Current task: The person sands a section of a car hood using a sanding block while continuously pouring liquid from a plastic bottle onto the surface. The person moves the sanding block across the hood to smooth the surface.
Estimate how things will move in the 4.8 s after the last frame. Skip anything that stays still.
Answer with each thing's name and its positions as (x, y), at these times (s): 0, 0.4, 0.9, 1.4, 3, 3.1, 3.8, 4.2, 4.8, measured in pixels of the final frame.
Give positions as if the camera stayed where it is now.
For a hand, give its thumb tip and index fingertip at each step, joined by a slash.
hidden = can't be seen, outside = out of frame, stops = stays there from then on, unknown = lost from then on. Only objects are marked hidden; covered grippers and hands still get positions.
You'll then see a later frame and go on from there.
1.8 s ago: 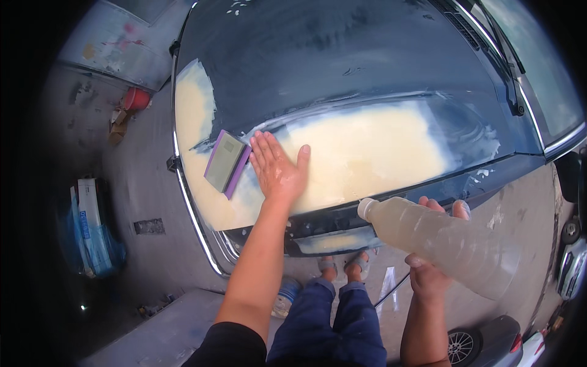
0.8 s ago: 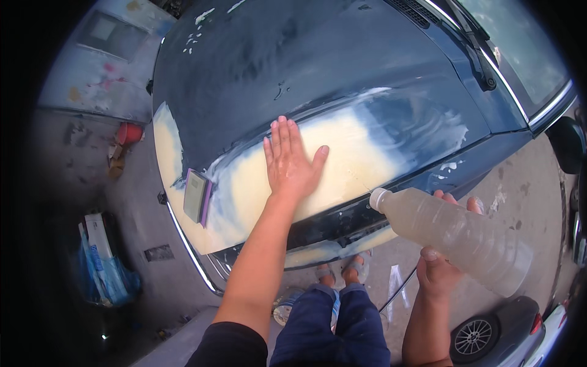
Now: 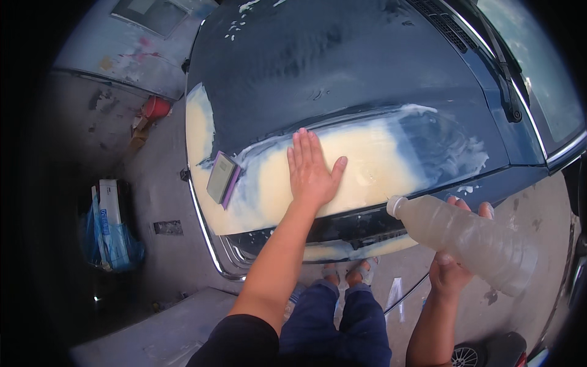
grey and purple sanding block: (224, 180) (224, 180) (224, 180) (230, 175) (230, 196) (226, 192) (249, 216) (231, 203) (266, 224)
clear plastic bottle: (466, 240) (400, 218) (343, 193) (305, 174) (312, 149) stops
left hand: (345, 159)/(312, 133) (295, 203)/(266, 186) (282, 241)/(259, 218) (246, 190)/(226, 161) (239, 196)/(225, 189) (238, 195)/(224, 188) (258, 213)/(242, 204) (243, 202)/(228, 194) (276, 223)/(257, 210)
right hand: (440, 257)/(484, 205) (360, 236)/(414, 178) (312, 211)/(360, 160) (285, 190)/(318, 150) (300, 166)/(320, 128) (299, 166)/(319, 127) (302, 163)/(322, 128) (299, 162)/(313, 136) (301, 159)/(314, 137)

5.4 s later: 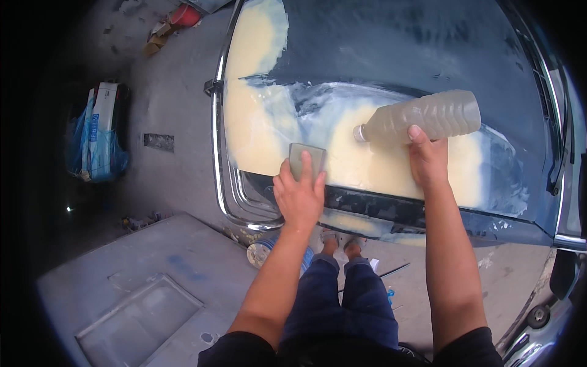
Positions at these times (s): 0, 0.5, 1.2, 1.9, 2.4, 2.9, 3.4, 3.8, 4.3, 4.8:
grey and purple sanding block: (305, 165) (303, 167) (257, 159) (300, 150) (291, 118) (298, 107) (301, 139) (299, 139) (296, 161) (293, 129)
clear plastic bottle: (419, 121) (421, 120) (419, 120) (419, 122) (417, 144) (427, 134) (428, 135) (427, 134) (425, 132) (423, 131)
left hand: (318, 173)/(303, 153) (321, 179)/(306, 156) (280, 165)/(263, 150) (314, 160)/(300, 139) (305, 133)/(294, 111) (310, 131)/(302, 106) (311, 150)/(304, 126) (309, 152)/(302, 127) (307, 171)/(303, 145) (299, 149)/(306, 125)
right hand: (413, 127)/(416, 108) (416, 127)/(422, 107) (415, 128)/(421, 107) (414, 127)/(420, 107) (399, 164)/(416, 116) (413, 147)/(430, 113) (415, 144)/(429, 114) stops

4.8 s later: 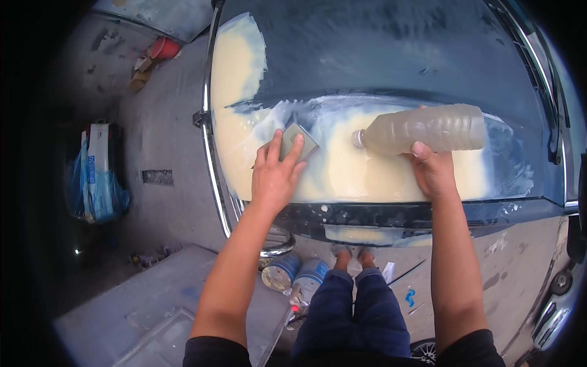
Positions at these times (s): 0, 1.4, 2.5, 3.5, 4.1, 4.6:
grey and purple sanding block: (290, 150) (297, 176) (311, 119) (309, 178) (301, 151) (303, 135)
left hand: (299, 170)/(302, 144) (305, 183)/(309, 158) (320, 141)/(319, 112) (318, 186)/(318, 159) (316, 169)/(308, 143) (320, 157)/(311, 132)

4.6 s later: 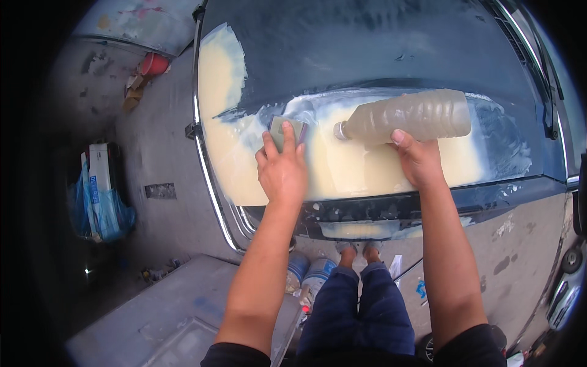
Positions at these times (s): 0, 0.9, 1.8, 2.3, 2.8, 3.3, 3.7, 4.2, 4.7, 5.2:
grey and purple sanding block: (287, 139) (310, 163) (277, 172) (284, 171) (264, 148) (247, 131) (248, 130) (250, 137) (282, 159) (282, 156)
clear plastic bottle: (405, 118) (435, 170) (388, 146) (366, 82) (348, 61) (345, 62) stops
left hand: (306, 158)/(294, 134) (321, 178)/(314, 151) (288, 174)/(274, 153) (294, 177)/(281, 154) (281, 158)/(266, 137) (265, 140)/(249, 123) (269, 141)/(253, 124) (266, 143)/(250, 127) (290, 161)/(274, 141) (293, 164)/(279, 141)
right hand: (395, 132)/(400, 107) (417, 182)/(441, 143) (360, 165)/(389, 112) (347, 102)/(356, 74) (338, 72)/(344, 52) (336, 78)/(339, 57) (333, 78)/(337, 60) (330, 83)/(331, 65) stops

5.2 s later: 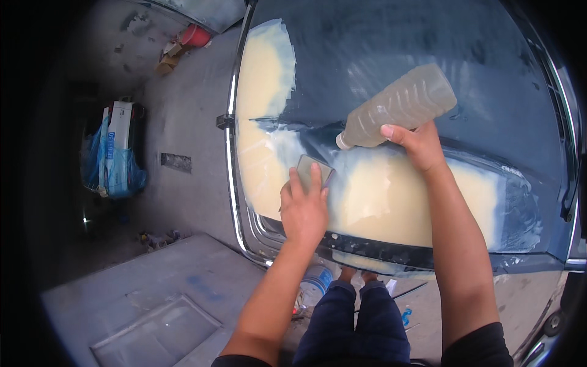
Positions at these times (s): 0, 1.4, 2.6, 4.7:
grey and purple sanding block: (312, 178) (286, 145) (313, 160) (284, 140)
left hand: (321, 188)/(311, 163) (298, 150)/(282, 132) (317, 165)/(304, 143) (295, 151)/(286, 128)

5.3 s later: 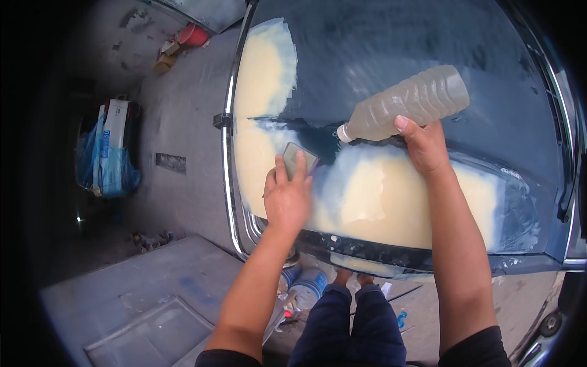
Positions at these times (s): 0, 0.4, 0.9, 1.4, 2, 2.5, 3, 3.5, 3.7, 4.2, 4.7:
grey and purple sanding block: (294, 166) (290, 150) (254, 134) (243, 134) (297, 142) (263, 136) (246, 134) (281, 144) (291, 160) (274, 137) (290, 160)
left hand: (305, 176)/(299, 151) (301, 161)/(292, 137) (262, 138)/(251, 122) (252, 136)/(240, 123) (302, 149)/(291, 126) (271, 141)/(260, 123) (257, 138)/(245, 123) (297, 150)/(282, 130) (306, 170)/(291, 146) (289, 142)/(272, 122) (305, 166)/(288, 144)

